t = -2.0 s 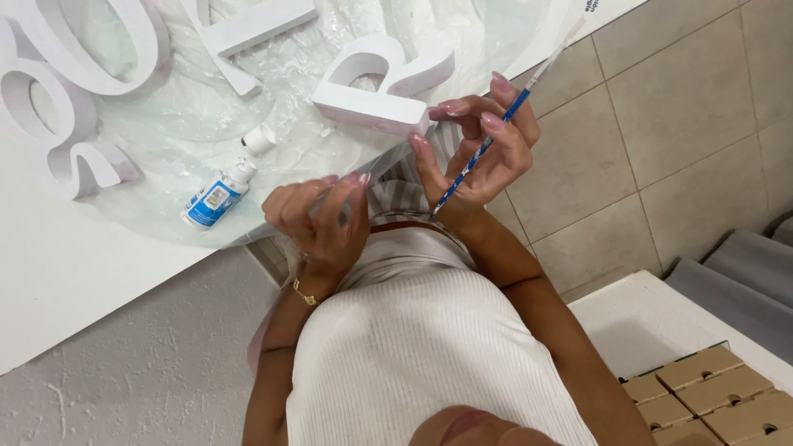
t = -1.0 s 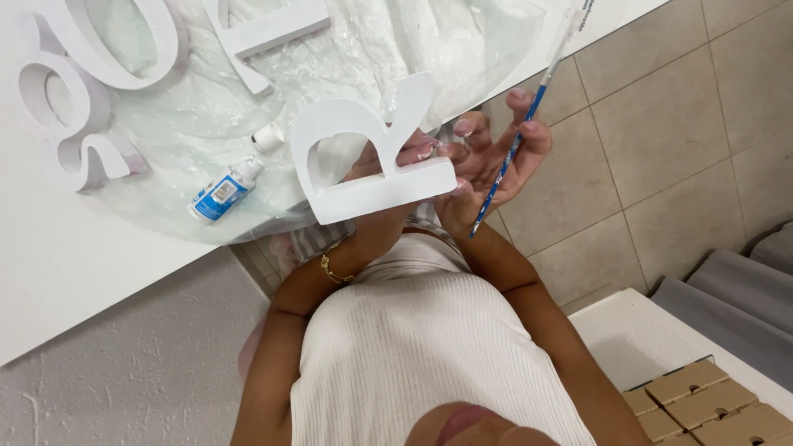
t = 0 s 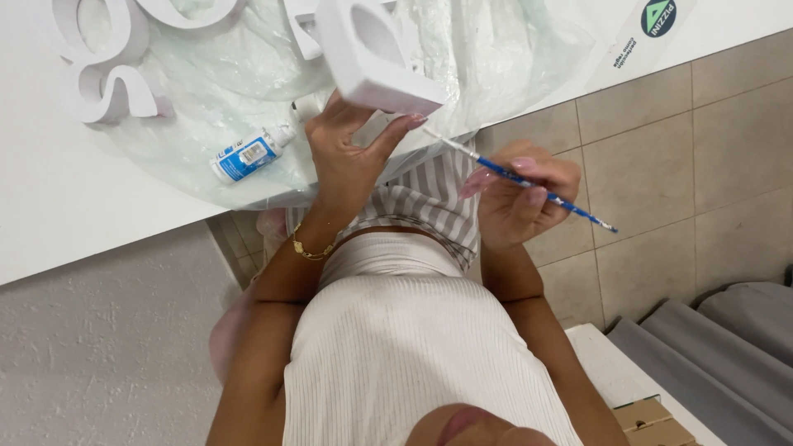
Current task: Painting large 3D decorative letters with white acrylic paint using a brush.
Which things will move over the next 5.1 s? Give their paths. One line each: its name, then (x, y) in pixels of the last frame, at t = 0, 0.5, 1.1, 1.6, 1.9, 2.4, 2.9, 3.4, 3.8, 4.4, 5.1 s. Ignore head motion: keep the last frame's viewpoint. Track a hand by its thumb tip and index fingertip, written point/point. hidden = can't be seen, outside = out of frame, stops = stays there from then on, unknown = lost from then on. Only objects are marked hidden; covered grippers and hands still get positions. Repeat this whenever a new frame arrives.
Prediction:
white 3D letter R: (378, 59) (396, 65) (405, 90) (400, 74) (404, 76) (398, 78) (398, 86) (183, 151) (179, 194) (188, 213) (192, 225)
blue paintbrush: (518, 178) (571, 158) (610, 129) (536, 141) (536, 147) (465, 197) (531, 152) (437, 100) (408, 122) (411, 126) (361, 95)
small paint bottle with blue label: (249, 155) (249, 155) (249, 155) (249, 155) (249, 155) (249, 155) (249, 155) (249, 155) (274, 163) (272, 165) (274, 170)
left hand: (430, 122)/(406, 94) (406, 115)/(392, 98) (394, 114)/(384, 98) (415, 142)/(402, 117) (414, 144)/(403, 121) (415, 140)/(402, 120) (409, 152)/(396, 134) (260, 177)/(237, 168) (259, 199)/(192, 197) (264, 208)/(196, 214) (263, 214)/(201, 222)
right hand: (544, 198)/(515, 176) (561, 153)/(549, 156) (574, 136)/(549, 138) (516, 138)/(506, 132) (514, 143)/(506, 136) (458, 205)/(450, 176) (549, 163)/(514, 148) (429, 96)/(417, 103) (402, 114)/(398, 116) (396, 116)/(381, 118) (354, 85)/(351, 100)

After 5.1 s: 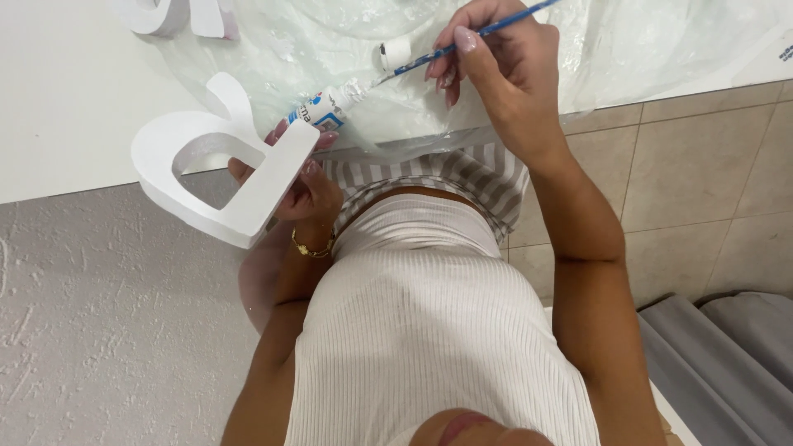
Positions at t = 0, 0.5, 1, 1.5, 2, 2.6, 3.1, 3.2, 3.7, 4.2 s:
white 3D letter R: (226, 164) (229, 165) (245, 122) (431, 57) (456, 71) outside outside outside outside (476, 4)
blue paintbrush: (458, 45) (426, 43) (560, 50) (618, 146) (658, 146) outside outside outside (652, 151) (588, 159)
small paint bottle with blue label: (322, 113) (322, 113) (314, 115) (305, 117) stops
left hand: (302, 160)/(236, 162) (305, 160)/(247, 155) (322, 143)/(263, 159) (442, 149)/(424, 136) (452, 162)/(438, 145) (443, 64)/(447, 36) (430, 75)/(411, 50) (438, 73)/(421, 44) (455, 95)/(438, 63) (459, 105)/(443, 69)
right hand: (456, 30)/(442, 48) (431, 18)/(422, 45) (575, 30)/(554, 49) (637, 148)/(636, 148) (681, 133)/(685, 142) outside outside outside (623, 135)/(622, 123) (553, 156)/(567, 139)

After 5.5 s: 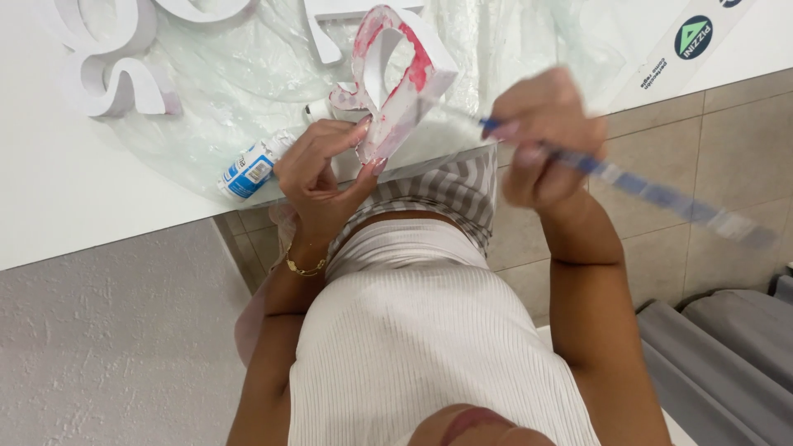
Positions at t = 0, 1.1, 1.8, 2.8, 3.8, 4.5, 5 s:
white 3D letter R: (394, 81) (391, 81) (388, 80) (383, 83) (370, 82) (364, 74) (363, 72)
blue paintbrush: (582, 164) (608, 116) (576, 49) (582, 57) (611, 90) (475, 186) (452, 223)
left hand: (381, 150)/(364, 127) (373, 150)/(358, 128) (371, 151)/(355, 128) (366, 150)/(351, 126) (358, 150)/(344, 125) (362, 150)/(341, 128) (364, 148)/(339, 127)
right hand: (527, 143)/(494, 138) (535, 112)/(490, 123) (567, 55)/(509, 79) (582, 43)/(536, 55) (563, 76)/(540, 80) (455, 178)/(444, 159) (427, 158)/(424, 172)

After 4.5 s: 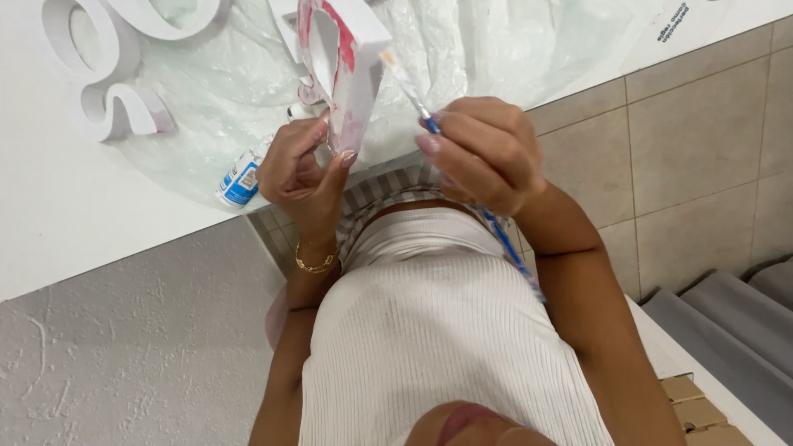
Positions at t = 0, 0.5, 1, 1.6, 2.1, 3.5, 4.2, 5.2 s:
white 3D letter R: (341, 64) (340, 62) (91, 172) (183, 135) (206, 135) (165, 108) (162, 110) (288, 50)
blue paintbrush: (461, 171) (441, 213) (367, 110) (327, 110) (299, 129) (321, 109) (342, 136) (467, 107)
small paint bottle with blue label: (244, 177) (244, 177) (244, 177) (244, 177) (244, 177) (226, 171) (233, 199) (412, 73)
white bottle cap: (297, 113) (297, 113) (297, 113) (278, 120) (261, 127) (286, 119) (298, 158) hidden
left hand: (348, 143)/(324, 123) (351, 140)/(323, 122) (189, 240)/(180, 211) (246, 191)/(217, 186) (254, 186)/(227, 183) (217, 150)/(184, 147) (214, 149)/(172, 150) (300, 69)/(245, 60)
right hand: (439, 165)/(425, 146) (409, 146)/(406, 161) (339, 110)/(340, 107) (308, 95)/(314, 106) (272, 132)/(272, 129) (305, 121)/(298, 117) (311, 170)/(333, 157) (414, 83)/(437, 83)

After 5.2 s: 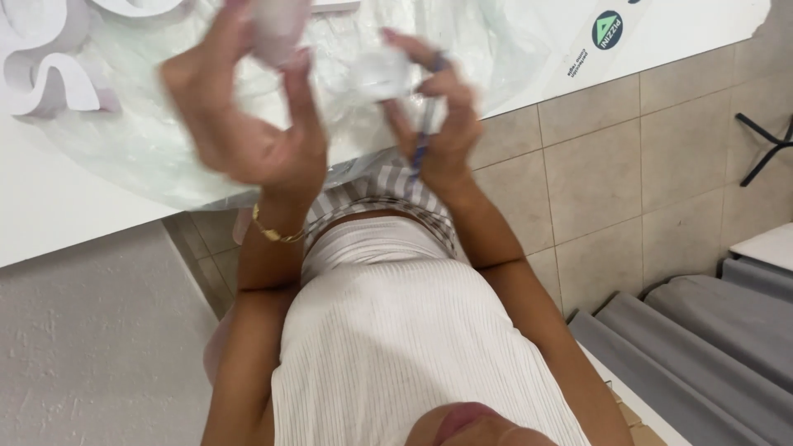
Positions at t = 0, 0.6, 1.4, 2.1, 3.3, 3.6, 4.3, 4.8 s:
white 3D letter R: (279, 27) (171, 98) (218, 119) (237, 114) (103, 66) (128, 55) (192, 52) (208, 97)
blue paintbrush: (429, 109) (534, 66) (532, 91) (553, 114) (360, 89) (459, 66) (308, 136) (385, 95)
small paint bottle with blue label: (382, 74) (514, 31) (514, 47) (531, 64) (322, 106) (437, 36) (447, 26) (447, 26)
white bottle cap: hidden (469, 48) (470, 56) (481, 51) (225, 137) (229, 133) (272, 147) (346, 88)
left hand: (287, 49)/(238, 29) (208, 173)/(179, 162) (237, 178)/(183, 171) (263, 188)/(190, 175) (141, 112)/(30, 122) (134, 87)/(66, 55) (195, 83)/(147, 44) (220, 161)/(145, 148)
right hand: (383, 84)/(403, 86) (489, 37)/(549, 2) (497, 50)/(541, 15) (493, 71)/(557, 39) (326, 106)/(311, 83) (423, 47)/(424, 12) (279, 163)/(297, 158) (349, 97)/(365, 77)

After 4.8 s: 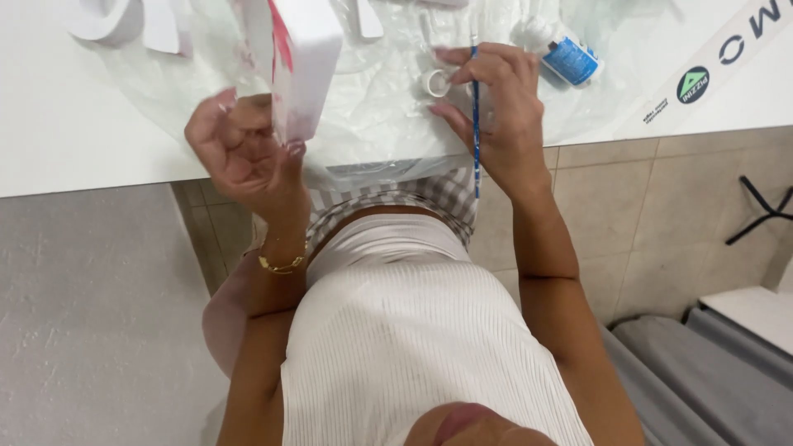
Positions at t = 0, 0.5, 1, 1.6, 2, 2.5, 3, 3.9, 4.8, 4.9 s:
white 3D letter R: (297, 62) (316, 76) (327, 81) (325, 79) (325, 80) (322, 82) (338, 55) (363, 70) stops
blue paintbrush: (476, 102) (578, 108) (535, 106) (540, 93) (595, 50) (592, 77) (526, 175) (525, 197) (519, 203) (545, 178)
left hand: (293, 132)/(220, 102) (322, 141)/(285, 139) (324, 141)/(297, 134) (320, 140)/(295, 132) (319, 136)/(293, 127) (315, 135)/(293, 127) (333, 147)/(305, 119) (352, 160)/(325, 130) (347, 158)/(324, 130) (345, 158)/(322, 129)
right hand: (436, 94)/(464, 79) (514, 87)/(482, 92) (481, 81)/(465, 86) (484, 72)/(464, 83) (568, 50)/(537, 66) (564, 76)/(543, 82) (462, 157)/(451, 147) (450, 192)/(421, 185) (461, 174)/(438, 166) (473, 169)/(448, 165)

